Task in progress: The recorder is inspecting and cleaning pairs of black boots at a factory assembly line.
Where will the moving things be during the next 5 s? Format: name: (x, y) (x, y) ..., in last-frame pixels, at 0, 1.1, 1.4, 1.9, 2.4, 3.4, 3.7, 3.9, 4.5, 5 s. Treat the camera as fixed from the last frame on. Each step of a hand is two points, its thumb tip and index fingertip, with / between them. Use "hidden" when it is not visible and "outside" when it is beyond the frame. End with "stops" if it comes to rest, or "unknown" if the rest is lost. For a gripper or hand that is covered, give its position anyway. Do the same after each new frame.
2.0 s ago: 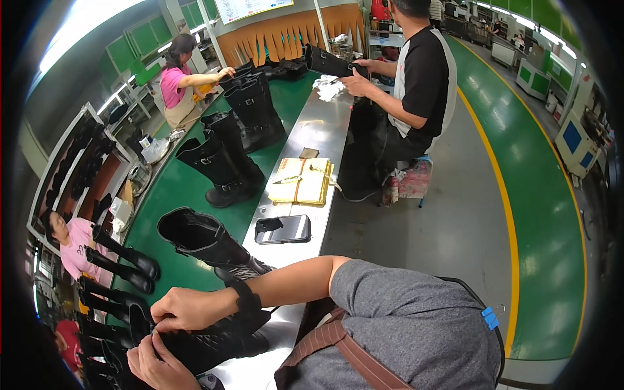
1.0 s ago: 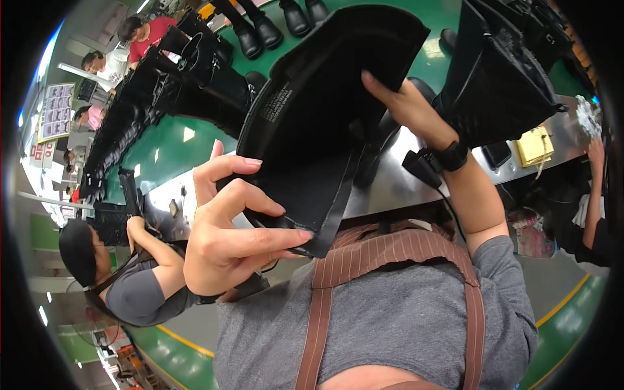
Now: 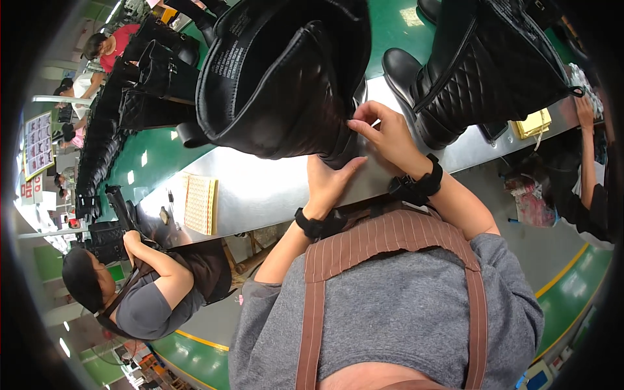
black quilted tall boot: (288, 88) (281, 99) (261, 130) (265, 130) (260, 145) (262, 131) (272, 150) (270, 149) (383, 177) (382, 175)
black quilted tall boot: (473, 73) (474, 72) (470, 86) (453, 87) (475, 100) (447, 76) (476, 115) (341, 157) (460, 148) (445, 145)
left hand: (366, 162)/(341, 137) (354, 155)/(341, 142) (342, 151)/(337, 134) (314, 143)/(332, 118) (355, 140)/(356, 127) (327, 155)/(351, 128) (352, 133)/(346, 116) (354, 137)/(345, 115) (300, 78)/(297, 66) (289, 80)/(322, 74)
right hand: (355, 122)/(361, 116) (439, 140)/(453, 109) (422, 125)/(419, 106) (434, 116)/(404, 103) (387, 123)/(385, 105) (431, 121)/(398, 109) (382, 119)/(380, 111) (399, 116)/(411, 58) (415, 65)/(389, 62) (412, 69)/(383, 68)

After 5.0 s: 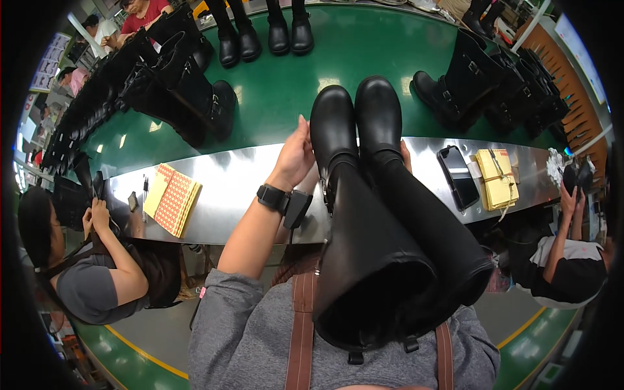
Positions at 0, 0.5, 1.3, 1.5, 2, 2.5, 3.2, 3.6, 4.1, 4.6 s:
black quilted tall boot: (356, 224) (368, 106) (320, 80) (321, 78) (318, 72) (317, 63) (248, 65) (306, 60) (344, 20) (371, 42)
black quilted tall boot: (414, 210) (426, 97) (402, 86) (401, 83) (398, 77) (399, 72) (320, 94) (354, 135) (340, 82) (360, 128)
left hand: (300, 116)/(328, 120) (313, 142)/(338, 135) (292, 142)/(298, 128) (292, 142)/(301, 128) (291, 146)/(293, 131) (295, 150)/(287, 130) (301, 156)/(314, 141) (308, 144)/(315, 125) (335, 134)/(329, 89) (350, 141)/(336, 111)
right hand: (404, 137)/(380, 130) (403, 145)/(385, 141) (434, 146)/(411, 137) (432, 146)/(408, 135) (428, 150)/(406, 138) (426, 153)/(404, 142) (373, 184)/(397, 135) (374, 222)/(361, 168) (362, 166)/(385, 123) (446, 167)/(497, 111)

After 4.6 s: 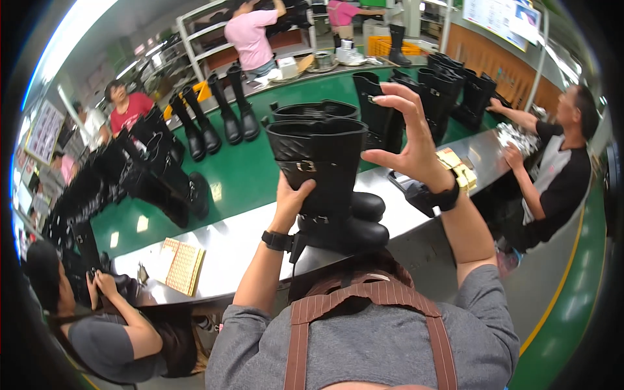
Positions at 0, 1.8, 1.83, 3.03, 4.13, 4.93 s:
black quilted tall boot: (317, 110) (291, 90) stops
black quilted tall boot: (327, 180) (273, 97) stops
black quilted tall boot: (244, 105) (244, 105) (244, 105) (244, 105) (244, 105) (225, 110)
left hand: (313, 181)/(299, 165) (254, 201)/(259, 197) (254, 200)/(259, 197) (252, 197)/(258, 194) (259, 197)/(262, 193) (271, 200)/(273, 197)
right hand: (362, 158)/(371, 110) (275, 137)/(276, 130) (279, 156)/(278, 150) (336, 196)/(326, 201) (329, 200)/(324, 207) (236, 91)/(235, 70)

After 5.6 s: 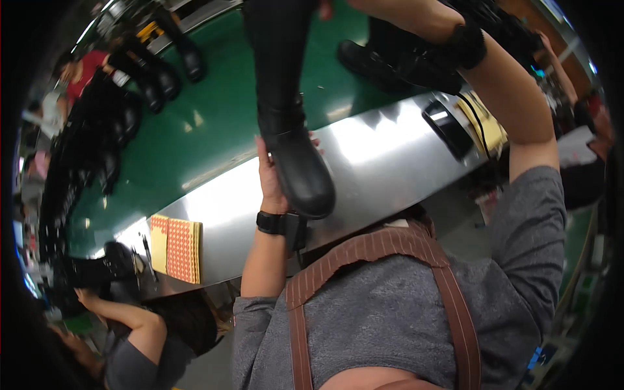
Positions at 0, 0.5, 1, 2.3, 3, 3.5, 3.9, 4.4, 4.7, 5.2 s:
black quilted tall boot: (285, 112) (276, 105) (303, 93) (308, 99) (263, 115) (260, 106) (267, 105) (282, 107) stops
small metal thread snips: hidden (478, 104) (496, 95) (310, 108) (478, 74) (469, 99) hidden hidden hidden hidden
left hand: (252, 140)/(301, 126) (276, 139)/(306, 133) (268, 143)/(299, 125) (261, 146)/(270, 128) (269, 144)/(290, 135) (258, 143)/(287, 129) (291, 142)/(303, 134) (309, 144)/(316, 139) (305, 145)/(322, 144) (315, 143)/(323, 140)
right hand: outside (484, 97)/(483, 91) (493, 92)/(492, 86) (328, 106)/(343, 101) (484, 77)/(489, 73) (471, 99)/(475, 97) (364, 60)/(351, 24) (224, 37)/(224, 22) outside/(223, 0) outside

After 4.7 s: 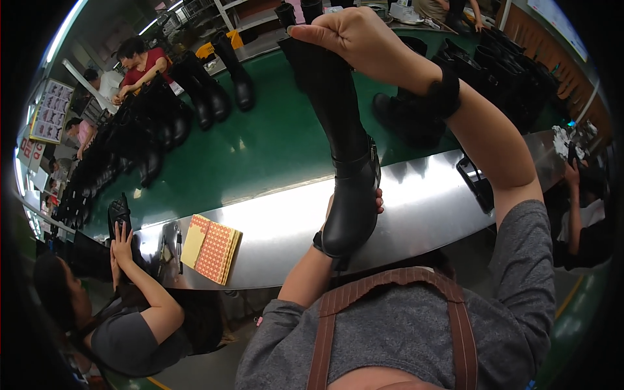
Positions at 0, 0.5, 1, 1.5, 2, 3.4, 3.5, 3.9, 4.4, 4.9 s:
black quilted tall boot: (345, 144) (341, 142) (341, 140) (324, 142) (346, 129) (252, 86) (244, 70) (257, 62) (267, 71) (267, 71)
black quilted tall boot: (236, 73) (236, 73) (236, 73) (236, 73) (236, 73) (236, 73) (236, 73) (236, 73) (231, 75) (251, 88)
left hand: (357, 180)/(371, 182) (365, 181)/(372, 179) (365, 180)/(370, 175) (350, 172)/(359, 174) (313, 161)/(337, 156) (283, 154)/(243, 125) (272, 121)/(237, 101) (283, 97)/(260, 85) (245, 109)/(226, 106) (269, 152)/(243, 139)
right hand: (294, 35)/(317, 44) (305, 38)/(317, 41) (308, 60)/(313, 44) (369, 103)/(358, 87) (369, 85)/(388, 71) (414, 230)/(419, 230) (414, 230)/(419, 231) (427, 259)/(430, 256) (436, 258)/(443, 265) (420, 249)/(425, 246)

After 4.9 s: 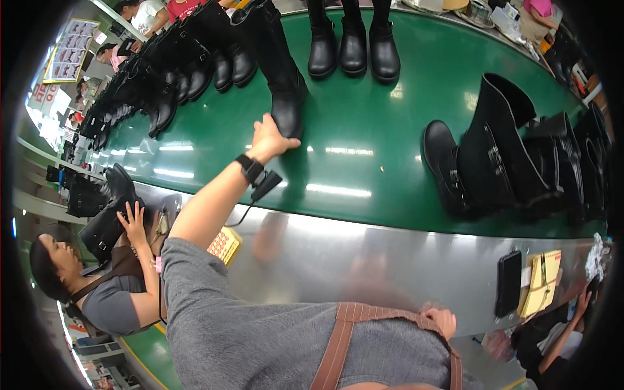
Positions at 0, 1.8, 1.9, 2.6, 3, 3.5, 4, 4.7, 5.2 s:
black quilted tall boot: (278, 73) outside outside outside outside outside outside outside (315, 336)
tan rubber cleaning block: hidden (576, 251) (560, 257) (363, 326) (384, 303) (387, 327) (362, 356) (446, 297) (452, 296)
left hand: (296, 144)/(268, 118) (321, 307)/(339, 302) (322, 309)/(342, 304) (304, 330)/(343, 324) (293, 331)/(338, 325) (290, 330)/(332, 319) (281, 326)/(324, 318) (324, 273)/(314, 256) (332, 295)/(303, 263)
right hand: (416, 318)/(422, 318) (572, 273)/(574, 261) (552, 284)/(556, 268) (370, 334)/(372, 315) (381, 305)/(393, 298) (379, 342)/(381, 333) (354, 357)/(367, 344) (441, 298)/(439, 293) (448, 298)/(450, 293)

